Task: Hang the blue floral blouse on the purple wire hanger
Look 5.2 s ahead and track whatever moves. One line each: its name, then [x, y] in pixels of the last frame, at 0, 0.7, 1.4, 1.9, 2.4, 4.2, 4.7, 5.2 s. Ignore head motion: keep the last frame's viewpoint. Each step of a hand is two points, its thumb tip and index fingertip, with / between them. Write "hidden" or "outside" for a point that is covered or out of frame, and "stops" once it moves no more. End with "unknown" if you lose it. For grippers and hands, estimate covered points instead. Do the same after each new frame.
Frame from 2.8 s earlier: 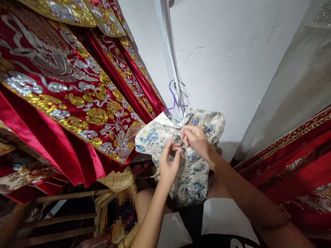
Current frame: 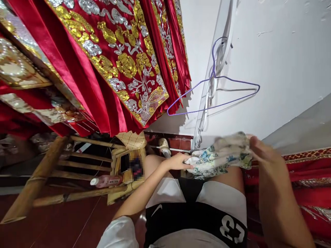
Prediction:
blue floral blouse: [220, 157] [192, 132] [200, 133] [198, 135] [204, 139] [214, 135] [160, 165] [198, 130]
purple wire hanger: [214, 86] [214, 86] [214, 86] [221, 84] [217, 79] [217, 65] [164, 114] [253, 57]
left hand: [195, 169]/[189, 166] [166, 118]/[169, 122] [170, 110]/[172, 114] [176, 86]/[180, 86] [176, 90]/[172, 101] [185, 87]/[178, 95] [178, 84]/[182, 108] unknown

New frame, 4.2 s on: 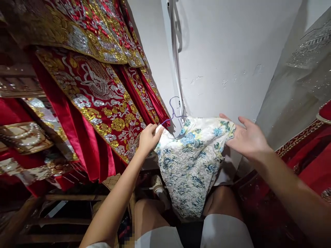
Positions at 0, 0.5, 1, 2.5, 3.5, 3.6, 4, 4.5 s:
blue floral blouse: [190, 162] [146, 202] [180, 160] [181, 161] [180, 159] [181, 159] [189, 163] [185, 151]
purple wire hanger: [175, 118] [144, 156] [191, 115] [184, 127] stops
left hand: [163, 129]/[159, 135] [155, 130]/[162, 145] unknown
right hand: [235, 116]/[212, 117] [178, 177]/[172, 147] [210, 142]/[212, 127] [196, 187]/[197, 194] [193, 126]/[191, 133] [192, 125]/[190, 132] [186, 134]/[185, 143] [192, 172]/[192, 182]

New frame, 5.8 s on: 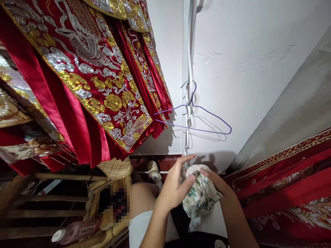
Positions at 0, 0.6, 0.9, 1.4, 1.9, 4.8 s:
blue floral blouse: [201, 191] [186, 166] [185, 162] [193, 154] [200, 156] [182, 152]
purple wire hanger: [192, 114] [192, 114] [192, 114] [204, 110] [198, 107] [191, 109]
left hand: [197, 175]/[197, 158] [165, 168]/[159, 171] [160, 158]/[155, 162] [172, 125]/[169, 126] [168, 114]/[165, 121] [160, 172]/[172, 165]

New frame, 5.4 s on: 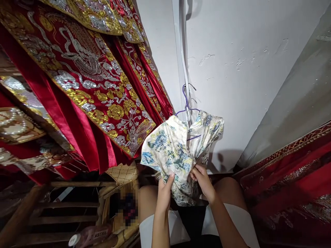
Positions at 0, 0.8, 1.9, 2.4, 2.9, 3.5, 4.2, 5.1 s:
blue floral blouse: [181, 153] [197, 145] [179, 141] [197, 164] [209, 178] [229, 201] [186, 160] [195, 158]
purple wire hanger: [187, 114] [187, 114] [187, 114] [187, 114] [187, 114] [187, 114] [187, 114] [199, 113]
left hand: [171, 172]/[170, 169] [196, 174]/[197, 180] [130, 132]/[135, 133] [170, 160]/[172, 162] [205, 181]/[209, 185] [209, 200]/[213, 189] [152, 159]/[155, 161] [167, 128]/[170, 127]
right hand: [188, 166]/[193, 173] [193, 154]/[195, 163] [194, 155]/[197, 164] [195, 182]/[202, 194] [211, 165]/[198, 169] [221, 195]/[225, 200] [203, 136]/[196, 132] [208, 146]/[207, 147]

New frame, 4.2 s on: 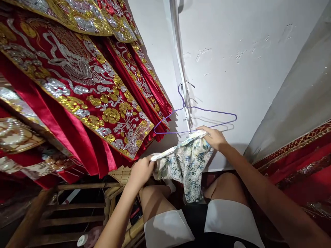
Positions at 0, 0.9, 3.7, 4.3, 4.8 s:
blue floral blouse: [187, 160] [195, 158] [161, 183] [178, 161] [184, 154]
purple wire hanger: [189, 115] [195, 114] [152, 154] [188, 122] [189, 113]
left hand: [152, 160]/[156, 162] [166, 129]/[169, 127] [162, 125]/[174, 130] unknown
right hand: [204, 134]/[196, 131] [209, 146]/[208, 147] [193, 163]/[185, 138] [219, 147]/[217, 125] [205, 151]/[204, 134]

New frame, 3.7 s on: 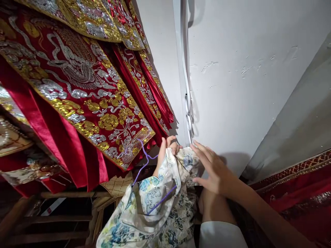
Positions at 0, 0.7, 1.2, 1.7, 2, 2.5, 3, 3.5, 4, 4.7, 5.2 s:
blue floral blouse: [158, 203] [178, 176] [184, 168] [186, 163] [193, 161] [188, 163] [186, 164] [193, 154] [198, 156] [196, 161] [199, 166]
purple wire hanger: [150, 169] [193, 137] [194, 126] stops
right hand: [194, 181]/[187, 152] [223, 163]/[222, 139] [208, 168]/[208, 148] [204, 191]/[207, 192] [214, 192]/[219, 187] [203, 192]/[206, 198] [210, 195]/[211, 199] [204, 196]/[203, 203] [202, 197]/[205, 205] [205, 133]/[204, 137] [201, 146]/[209, 154]

